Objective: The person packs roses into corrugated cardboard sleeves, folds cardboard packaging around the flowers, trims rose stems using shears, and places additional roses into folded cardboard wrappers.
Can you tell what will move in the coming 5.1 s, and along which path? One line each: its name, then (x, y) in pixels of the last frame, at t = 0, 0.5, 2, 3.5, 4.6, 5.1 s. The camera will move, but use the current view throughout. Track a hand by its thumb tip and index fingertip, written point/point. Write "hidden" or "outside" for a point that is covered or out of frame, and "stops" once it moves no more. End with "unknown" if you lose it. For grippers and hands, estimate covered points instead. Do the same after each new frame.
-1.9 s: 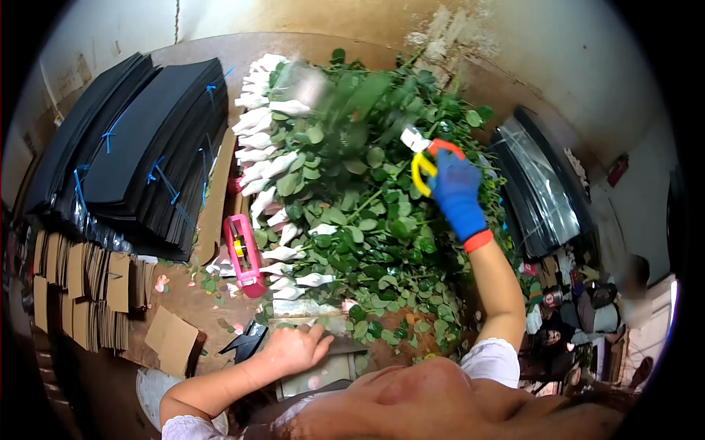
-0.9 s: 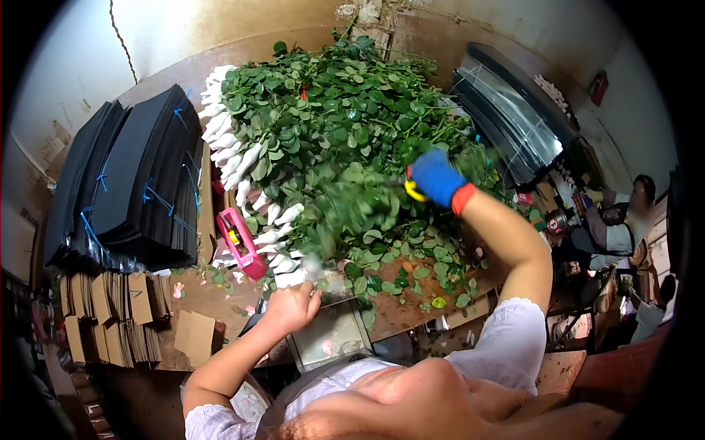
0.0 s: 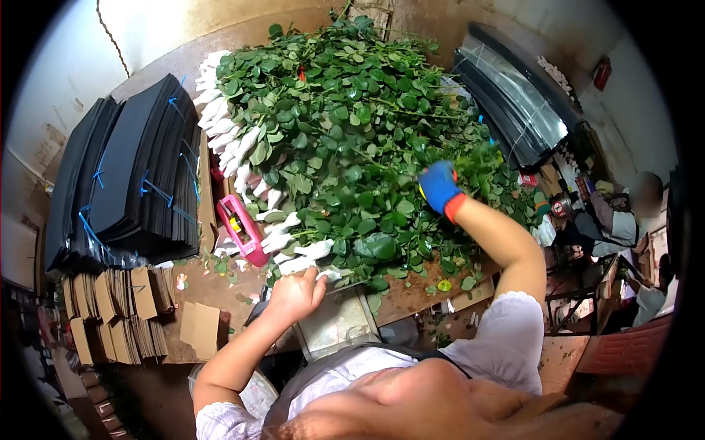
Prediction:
red and yellow handled shears: (422, 183) (390, 40) (358, 71) (327, 33) (395, 102) (478, 237)
bunch of white roses: hidden hidden hidden (294, 129) (320, 165) (343, 145)
left hand: (322, 280)/(310, 281) (324, 280)/(312, 282) (324, 278)/(311, 281) (264, 170)/(242, 137) (274, 209)/(276, 200) (259, 240)/(255, 220)
right hand: (431, 186)/(433, 185) (401, 39)/(397, 37) (366, 66)/(369, 66) (336, 31)/(340, 29) (397, 107)/(392, 93) (483, 222)/(473, 220)

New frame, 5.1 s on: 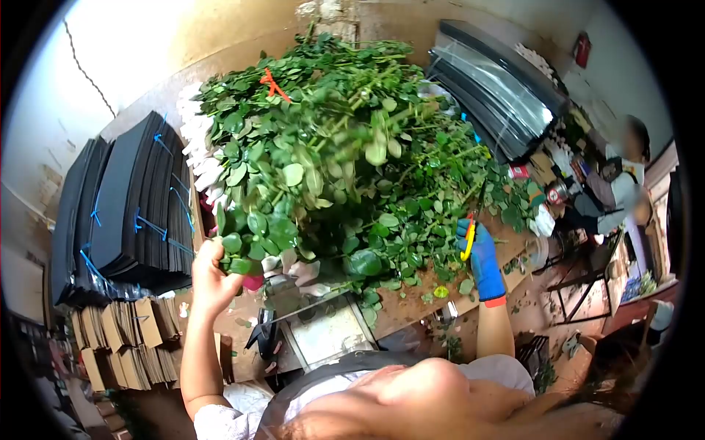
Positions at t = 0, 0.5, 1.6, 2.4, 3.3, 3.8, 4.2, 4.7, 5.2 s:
red and yellow handled shears: (469, 239) (474, 277) (502, 224) (507, 231) stops
black corrugated sheet: hidden hidden hidden hidden (61, 252) (59, 285) (144, 388) (331, 326) (329, 380)
bunch of white roses: (319, 165) (346, 202) (367, 190) (367, 190) hidden hidden hidden hidden hidden
left hand: (241, 266)/(235, 248) (301, 276)/(284, 234) (347, 366)/(338, 344) (305, 368)/(303, 358) (76, 284)/(62, 284) (46, 284)/(46, 289) (238, 403)/(209, 439) (208, 320)/(197, 311) (315, 387)/(330, 412)
right hand: (471, 223)/(462, 222) (476, 288)/(481, 274) (506, 225)/(506, 221) (361, 381)/(341, 354) (337, 373)/(320, 358) (336, 375)/(317, 360) (268, 371)/(258, 330) (566, 295)/(583, 257) (341, 323)/(325, 327)

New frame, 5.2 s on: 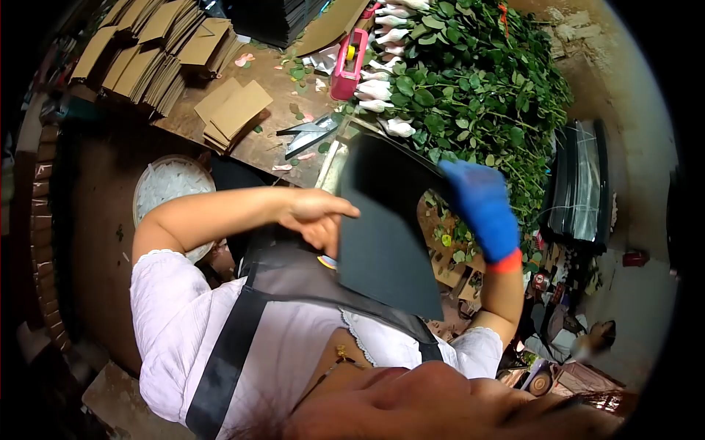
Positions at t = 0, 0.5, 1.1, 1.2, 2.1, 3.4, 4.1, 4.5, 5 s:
black corrugated sheet: (386, 214) (380, 181) (381, 172) (378, 172) (382, 176) (387, 191) (386, 162) (384, 164) (376, 187)
small brown cardboard piece: (242, 108) (242, 108) (242, 108) (242, 108) (243, 116) (355, 181) (359, 161) (359, 160) (359, 170)
left hand: (357, 211)/(334, 249) (354, 202)/(373, 169) (352, 200)/(370, 164) (351, 200)/(371, 163) (358, 191)/(372, 165) (342, 194)/(366, 179) (348, 188)/(363, 181) (345, 186)/(359, 177) (346, 199)/(372, 178)
right hand: (452, 179)/(442, 170) (410, 148)/(410, 131) (376, 165)/(386, 123) (353, 213)/(350, 166) (264, 117)/(251, 104) (383, 234)/(385, 206) (366, 221)/(376, 206) (367, 217)/(375, 207) (473, 195)/(476, 180)

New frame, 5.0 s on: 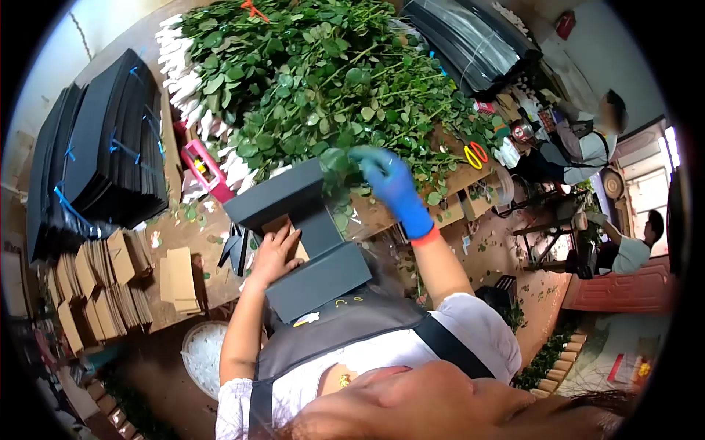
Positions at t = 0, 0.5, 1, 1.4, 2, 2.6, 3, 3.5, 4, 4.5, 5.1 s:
small brown cardboard piece: (286, 235) (285, 234) (289, 255) (282, 230) stops
white rose stem: hidden (371, 121) (342, 210) (360, 227) (354, 231) (339, 242) (344, 244) (348, 240) (349, 241) (351, 240) (327, 245)
white rose stem: hidden hidden hidden hidden (411, 68) (341, 222) (342, 229) (344, 229) (344, 230) (345, 230) hidden
white rose stem: hidden hidden hidden hidden hidden hidden hidden hidden hidden (339, 154) (328, 219)
left hand: (299, 263)/(298, 231) (299, 262)/(296, 231) (293, 269)/(276, 231) (293, 261)/(291, 242) (288, 265)/(291, 251) (292, 263)/(271, 227) (290, 263)/(287, 242) (289, 254)/(288, 243) (288, 254)/(287, 245) (289, 250)/(288, 245) (287, 252)/(268, 231)
right hand: (364, 168)/(353, 155) (407, 118)/(397, 101) (413, 185)/(393, 179) (389, 190)/(381, 185) (435, 97)/(434, 86) (383, 213)/(371, 207) (379, 226)/(364, 202) (384, 224)/(372, 214) (380, 220)/(365, 206) (358, 152)/(343, 140) (358, 209)/(343, 203)

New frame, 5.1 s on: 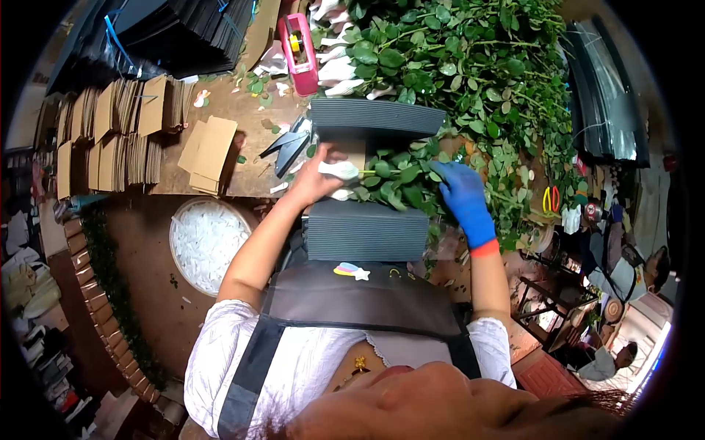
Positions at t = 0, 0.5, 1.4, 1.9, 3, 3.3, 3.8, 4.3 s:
white rose stem: hidden hidden (442, 185) (423, 175) hidden hidden hidden hidden
white rose stem: hidden hidden hidden hidden (463, 59) (441, 139) (422, 173) hidden
left hand: (345, 180)/(336, 147) (351, 181)/(361, 153) (351, 183)/(359, 155) (353, 182)/(359, 156) (352, 170)/(352, 162) (354, 172)/(352, 161) (353, 171)/(356, 149) (353, 170)/(352, 148)
right hand: (442, 183)/(432, 167) (431, 185)/(424, 165) (466, 200)/(462, 175) (462, 175)/(472, 152) (519, 78)/(513, 62) (510, 153)/(511, 136) (473, 168)/(467, 155) (475, 89)/(470, 87)

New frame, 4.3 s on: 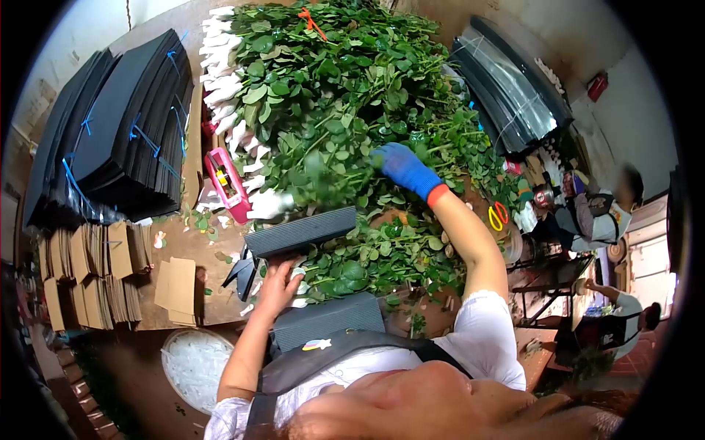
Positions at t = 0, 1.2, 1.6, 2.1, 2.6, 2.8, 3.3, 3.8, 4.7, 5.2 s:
white rose stem: hidden (316, 138) (338, 128) (332, 163) hidden hidden hidden hidden hidden hidden
white rose stem: hidden hidden hidden hidden (332, 111) (361, 136) (343, 246) (329, 257) (324, 251) (320, 258)
left hand: (302, 278)/(295, 259) (301, 277)/(291, 255) (301, 276)/(291, 255) (301, 275)/(290, 254) (301, 275)/(290, 254) (301, 276)/(290, 255) (301, 278)/(292, 261) (301, 277)/(294, 265) (280, 263)/(277, 262) (277, 273)/(265, 277)
right hand: (382, 162)/(377, 163) (349, 105)/(350, 101) (387, 114)/(389, 103) (367, 163)/(366, 147) (393, 126)/(378, 104) (417, 145)/(402, 124) (387, 244)/(370, 232) (318, 263)/(326, 249) (318, 261)/(328, 252) (315, 271)/(324, 253)

